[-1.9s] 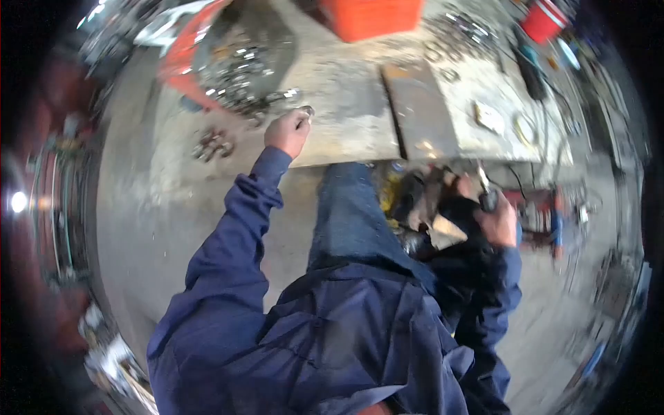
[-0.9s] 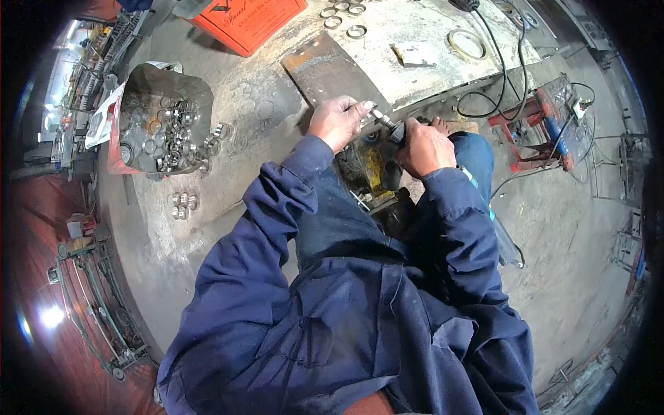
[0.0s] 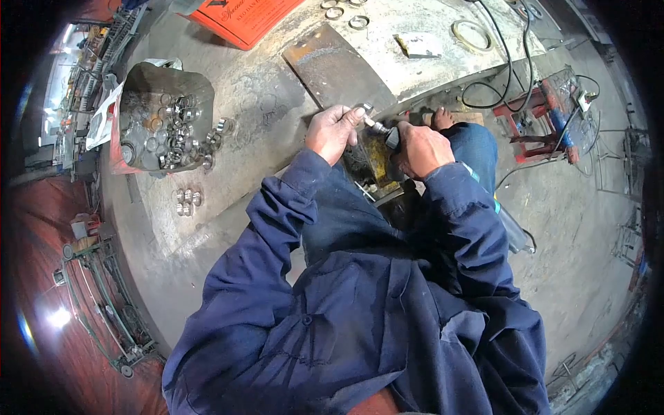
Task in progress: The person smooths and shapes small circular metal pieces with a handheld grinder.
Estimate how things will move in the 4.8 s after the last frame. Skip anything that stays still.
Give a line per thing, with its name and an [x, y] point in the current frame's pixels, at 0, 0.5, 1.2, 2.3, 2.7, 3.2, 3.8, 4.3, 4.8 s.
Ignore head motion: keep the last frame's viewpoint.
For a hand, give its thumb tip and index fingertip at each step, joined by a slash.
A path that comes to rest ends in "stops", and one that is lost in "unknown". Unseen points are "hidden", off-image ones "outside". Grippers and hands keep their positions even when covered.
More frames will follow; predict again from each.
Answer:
handheld die grinder: [392, 137] [392, 138] [397, 131] [395, 133] [390, 139] [389, 140] [390, 140] [434, 141] [442, 140]
small shiny metal ring: [364, 110] [364, 110] [370, 105] [369, 114] [360, 115] [358, 115] [359, 114] [366, 109] [270, 141]
left hand: [361, 111]/[359, 126] [360, 111]/[360, 127] [370, 98]/[364, 113] [363, 107]/[358, 121] [356, 117]/[355, 129] [354, 119]/[355, 130] [357, 116]/[357, 129] [372, 99]/[361, 111] [272, 136]/[278, 143]
right hand: [403, 153]/[408, 136] [403, 155]/[406, 138] [409, 142]/[411, 133] [406, 147]/[412, 135] [405, 143]/[405, 141] [402, 153]/[406, 141] [403, 156]/[404, 136] [436, 159]/[441, 134] [438, 155]/[442, 131]

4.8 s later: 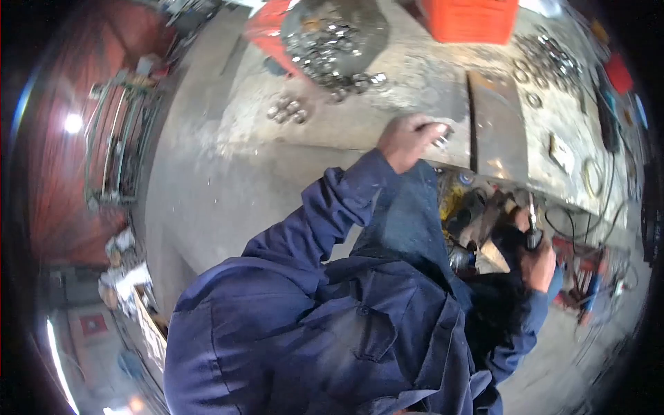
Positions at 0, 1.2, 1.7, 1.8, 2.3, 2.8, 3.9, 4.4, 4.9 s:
handheld die grinder: [533, 237] [536, 235] [533, 235] [533, 237] [525, 232] [518, 211] [506, 207] stops
small shiny metal ring: [443, 135] [272, 125] stops
small shiny metal ring: hidden [369, 67] [515, 177] [515, 174] [515, 172] [515, 175] [508, 175] stops
left hand: [446, 133]/[439, 140] [376, 73]/[371, 73] [518, 170]/[507, 176] [517, 169]/[506, 173] [520, 165]/[507, 171] [517, 170]/[509, 174] [503, 175]/[497, 181] stops
right hand: [524, 245]/[537, 230] [526, 246]/[540, 233] [522, 248]/[536, 232] [523, 250]/[537, 235] [520, 249]/[531, 231] [517, 227]/[523, 222] [513, 219]/[513, 217] [507, 225]/[517, 217] [506, 223]/[517, 216]

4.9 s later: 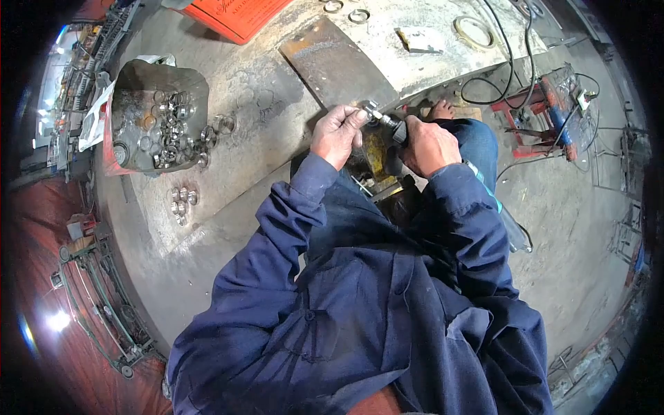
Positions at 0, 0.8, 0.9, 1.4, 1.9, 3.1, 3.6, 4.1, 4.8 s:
handheld die grinder: [399, 131] [401, 129] [397, 133] [397, 132] [398, 130] [442, 133] [423, 138] [406, 127] [396, 133]
left hand: [363, 114]/[365, 120] [364, 113]/[364, 120] [363, 115]/[364, 121] [364, 111]/[364, 121] [364, 109]/[365, 118] [366, 98]/[359, 105] [359, 100]/[361, 113] [370, 106]/[367, 117] [365, 111]/[366, 120]
right hand: [407, 148]/[414, 132] [409, 146]/[415, 131] [407, 149]/[412, 134] [407, 150]/[412, 134] [408, 147]/[412, 130] [443, 149]/[451, 134] [433, 155]/[435, 140] [417, 142]/[421, 132] [406, 146]/[411, 134]

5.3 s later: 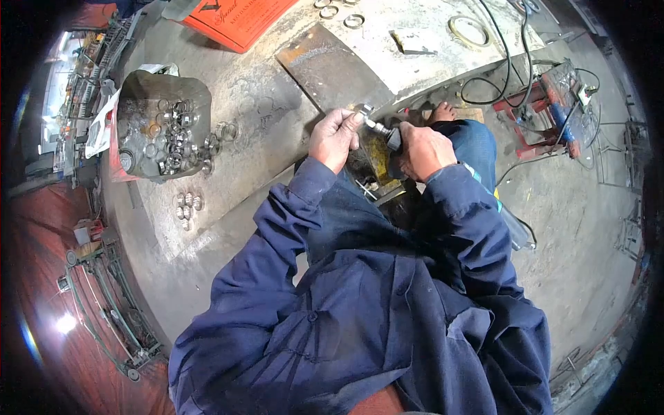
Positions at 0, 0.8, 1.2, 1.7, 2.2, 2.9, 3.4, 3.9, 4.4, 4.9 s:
handheld die grinder: [393, 138] [394, 134] [404, 133] [401, 129] [397, 132] [399, 129] [396, 138] [399, 127] [419, 134] [399, 126]
left hand: [358, 116]/[359, 125] [359, 116]/[362, 125] [358, 112]/[359, 120] [361, 108]/[361, 117] [358, 112]/[360, 121] [357, 111]/[360, 121] [358, 111]/[362, 121] [357, 111]/[360, 123] [361, 100]/[355, 112] [363, 100]/[360, 114]
right hand: [405, 152]/[410, 136] [407, 149]/[409, 139] [411, 147]/[414, 137] [410, 147]/[414, 131] [409, 146]/[413, 137] [408, 144]/[411, 131] [407, 153]/[409, 141] [407, 146]/[410, 135] [428, 151]/[427, 136] [409, 141]/[411, 127]

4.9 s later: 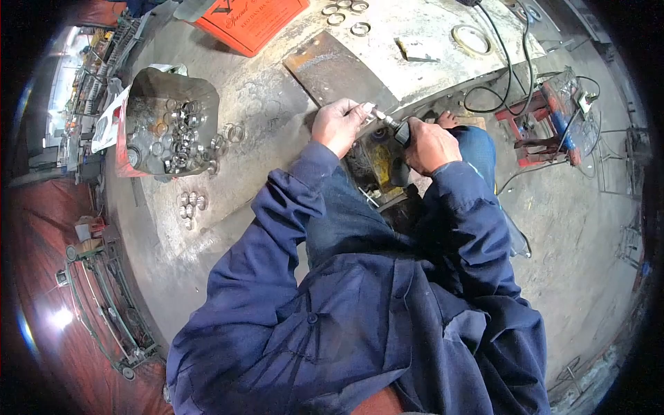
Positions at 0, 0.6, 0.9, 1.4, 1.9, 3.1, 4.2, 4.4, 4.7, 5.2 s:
handheld die grinder: [403, 132] [399, 133] [395, 140] [442, 139] [457, 137] [444, 136] [410, 137] [409, 129] [406, 134] [402, 136]
small shiny metal ring: [368, 111] [366, 111] [363, 113] [353, 114] [359, 106] hidden hidden hidden hidden hidden
small shiny metal ring: [236, 134] [236, 134] [236, 134] [236, 134] [236, 134] [247, 121] [372, 110] stops
left hand: [368, 106]/[365, 119] [366, 106]/[361, 118] [364, 113]/[360, 125] [349, 115]/[350, 125] [359, 94]/[354, 109] [258, 125]/[256, 120] [374, 105]/[365, 121] [374, 105]/[365, 120] [371, 110]/[368, 120] [371, 110]/[366, 121]
right hand: [411, 146]/[414, 133] [410, 145]/[415, 135] [405, 154]/[407, 143] [439, 156]/[444, 138] [453, 156]/[457, 132] [439, 154]/[444, 129] [420, 154]/[425, 140] [411, 148]/[422, 133] [411, 149]/[419, 136] [411, 153]/[413, 135]

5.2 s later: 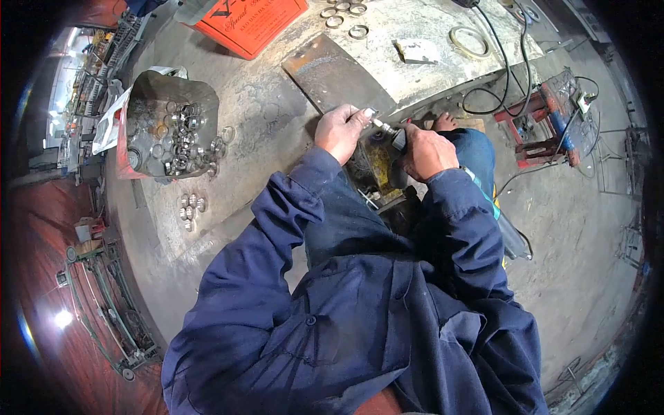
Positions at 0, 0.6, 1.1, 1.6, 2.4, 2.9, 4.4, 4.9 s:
handheld die grinder: [399, 138] [400, 137] [395, 142] [434, 138] [438, 134] [427, 144] [393, 139] [392, 140]
left hand: [368, 112]/[364, 124] [367, 116]/[363, 128] [365, 115]/[364, 128] [367, 111]/[362, 117] [357, 113]/[357, 110] [357, 111]/[357, 119] stops
right hand: [409, 155]/[411, 137] [408, 154]/[412, 140] [409, 155]/[412, 140] [437, 157]/[442, 141] [439, 155]/[447, 138] [433, 162]/[438, 144] [401, 153]/[404, 136] [402, 153]/[401, 137]

